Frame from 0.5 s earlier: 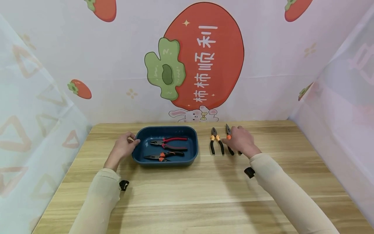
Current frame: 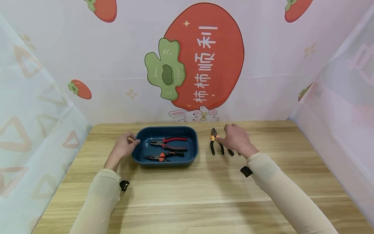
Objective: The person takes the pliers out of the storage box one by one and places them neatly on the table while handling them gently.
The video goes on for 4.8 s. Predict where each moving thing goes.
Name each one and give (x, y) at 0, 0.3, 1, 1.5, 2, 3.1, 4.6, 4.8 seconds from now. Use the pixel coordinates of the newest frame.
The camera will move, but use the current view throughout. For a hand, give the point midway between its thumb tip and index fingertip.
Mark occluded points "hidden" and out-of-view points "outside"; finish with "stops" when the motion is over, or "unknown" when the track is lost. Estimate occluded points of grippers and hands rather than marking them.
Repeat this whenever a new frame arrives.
right hand: (219, 139) (213, 137) (196, 137) (187, 139) (177, 144) (162, 152) (163, 159) (164, 159)

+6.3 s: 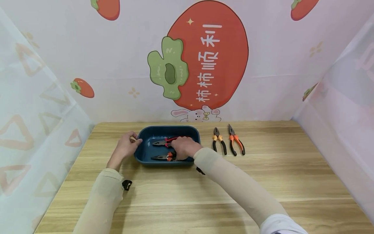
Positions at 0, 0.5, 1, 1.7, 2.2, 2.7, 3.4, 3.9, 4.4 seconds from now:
black needle-nose pliers with orange accents: (170, 157) (172, 157) (173, 156) (173, 155) (171, 147) (176, 140) (190, 134) (200, 133) (212, 132)
right hand: (171, 157) (174, 158) (176, 156) (175, 158) (173, 150) (176, 144) (191, 138) (201, 137) (213, 137)

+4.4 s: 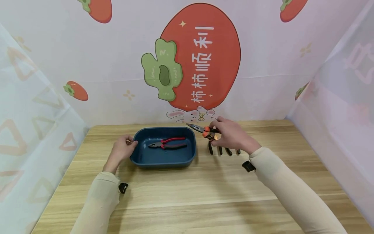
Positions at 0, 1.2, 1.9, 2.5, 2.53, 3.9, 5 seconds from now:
black needle-nose pliers with orange accents: (207, 132) (226, 130) (236, 130) (242, 132) (242, 132) (247, 136) (247, 137)
right hand: (208, 137) (227, 135) (237, 135) (241, 136) (241, 137) (246, 143) (245, 145)

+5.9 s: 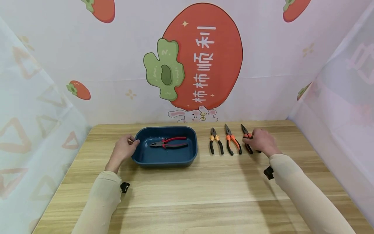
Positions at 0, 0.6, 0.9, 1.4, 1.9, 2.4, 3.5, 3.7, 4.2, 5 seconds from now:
right hand: (247, 141) (242, 142) (235, 138) (224, 139) (216, 137) (208, 137) (188, 135) (185, 136) (177, 138) (167, 143)

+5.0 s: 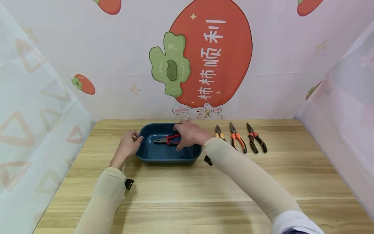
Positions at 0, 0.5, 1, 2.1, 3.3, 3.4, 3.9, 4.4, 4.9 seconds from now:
red and black combination pliers: (169, 140) (169, 140) (170, 140) (172, 146) (173, 146) (173, 146) (172, 143) (169, 139) (172, 134)
right hand: (172, 140) (170, 140) (169, 142) (171, 145) (173, 148) (173, 148) (172, 145) (171, 142) (174, 138)

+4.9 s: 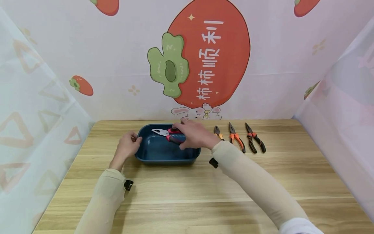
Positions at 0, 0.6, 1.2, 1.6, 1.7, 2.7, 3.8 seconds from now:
red and black combination pliers: (171, 135) (180, 130) (198, 127) (211, 129) (213, 129) (237, 129) (260, 129)
right hand: (173, 139) (182, 135) (200, 132) (213, 134) (214, 134) (239, 134) (261, 135)

